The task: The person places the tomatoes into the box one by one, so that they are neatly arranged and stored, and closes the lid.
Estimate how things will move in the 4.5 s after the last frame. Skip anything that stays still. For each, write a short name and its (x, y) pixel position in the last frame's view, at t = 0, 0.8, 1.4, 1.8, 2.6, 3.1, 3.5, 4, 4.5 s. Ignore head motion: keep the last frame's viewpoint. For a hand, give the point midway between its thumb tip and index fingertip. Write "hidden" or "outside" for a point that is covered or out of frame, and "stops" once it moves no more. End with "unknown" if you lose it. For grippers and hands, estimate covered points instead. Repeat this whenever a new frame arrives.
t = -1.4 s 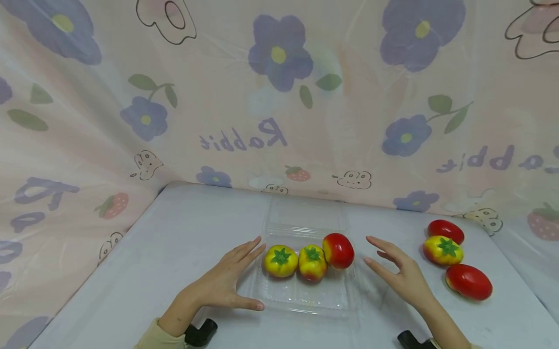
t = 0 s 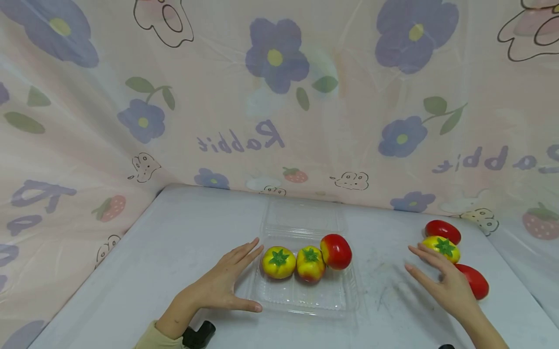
red tomato: (469, 281) (469, 281) (469, 281) (464, 281) (463, 282) (450, 276) (438, 270) (424, 265) (411, 261)
right hand: (412, 258) (438, 267) (452, 271) (458, 277) (460, 282) (446, 274) (435, 270) (424, 266) (409, 265)

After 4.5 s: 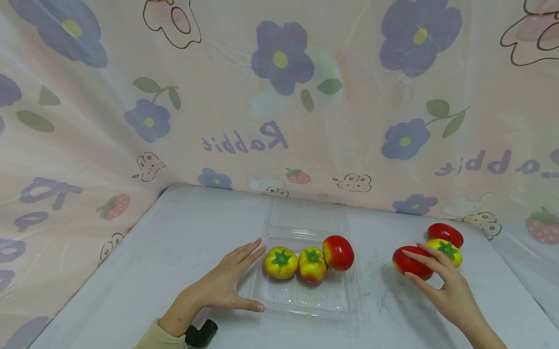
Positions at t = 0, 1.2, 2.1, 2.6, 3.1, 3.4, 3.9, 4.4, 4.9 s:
red tomato: (413, 263) (385, 262) (368, 269) (359, 274) (353, 278) (345, 282) (334, 291) stops
right hand: (411, 267) (383, 267) (367, 276) (357, 281) (351, 285) (343, 288) (338, 295) (347, 288) (362, 276)

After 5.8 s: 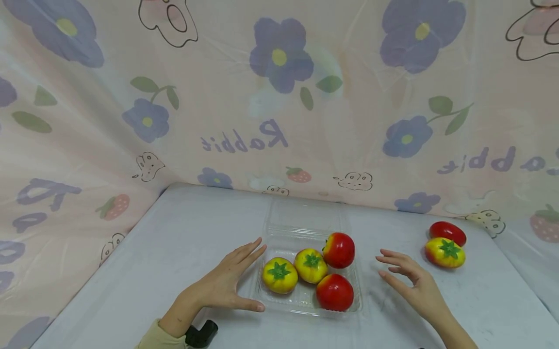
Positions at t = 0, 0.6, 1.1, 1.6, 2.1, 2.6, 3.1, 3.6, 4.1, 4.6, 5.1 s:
yellow tomato with green stem: (445, 253) (445, 253) (445, 253) (445, 253) (445, 253) (444, 253) (445, 253) (443, 252) (440, 251) (436, 250) (431, 250)
right hand: (382, 265) (401, 262) (415, 259) (424, 259) (438, 256) (444, 254) (443, 251) (441, 249) (444, 252) (440, 252) (434, 252)

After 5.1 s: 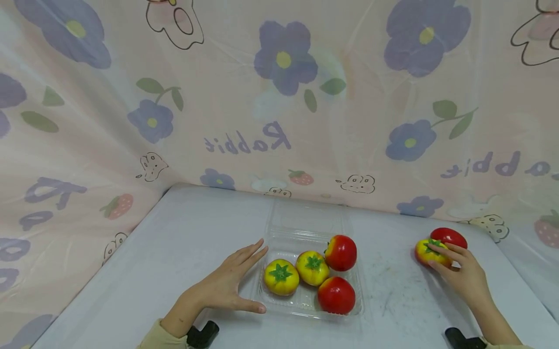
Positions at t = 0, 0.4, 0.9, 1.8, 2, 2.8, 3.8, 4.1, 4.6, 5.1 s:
yellow tomato with green stem: (434, 253) (429, 253) (421, 251) (409, 248) (406, 247) (391, 241) (365, 244) (355, 249) (339, 256) (327, 266)
right hand: (437, 255) (431, 257) (425, 257) (413, 251) (410, 251) (397, 248) (372, 251) (363, 256) (345, 264) (334, 273)

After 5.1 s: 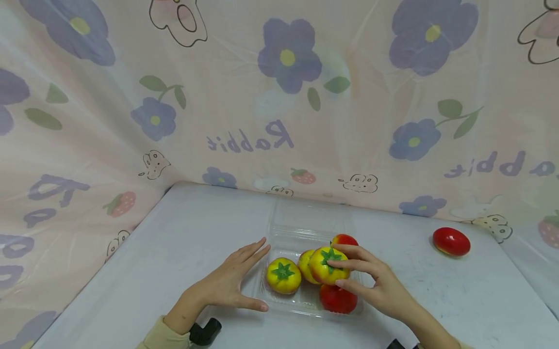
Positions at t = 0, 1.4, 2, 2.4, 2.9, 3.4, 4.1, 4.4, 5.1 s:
yellow tomato with green stem: (329, 266) (313, 281) (308, 287) stops
right hand: (336, 273) (318, 291) (315, 298) (324, 290) (337, 278) (346, 272) (364, 262) (375, 258) (395, 250)

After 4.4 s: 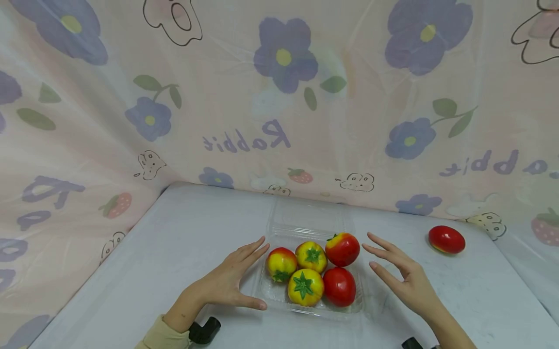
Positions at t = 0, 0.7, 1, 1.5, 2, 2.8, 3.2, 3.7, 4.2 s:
right hand: (372, 257) (392, 249) (396, 247) (403, 246) (415, 242) (432, 242) (440, 244) (446, 243) (449, 242)

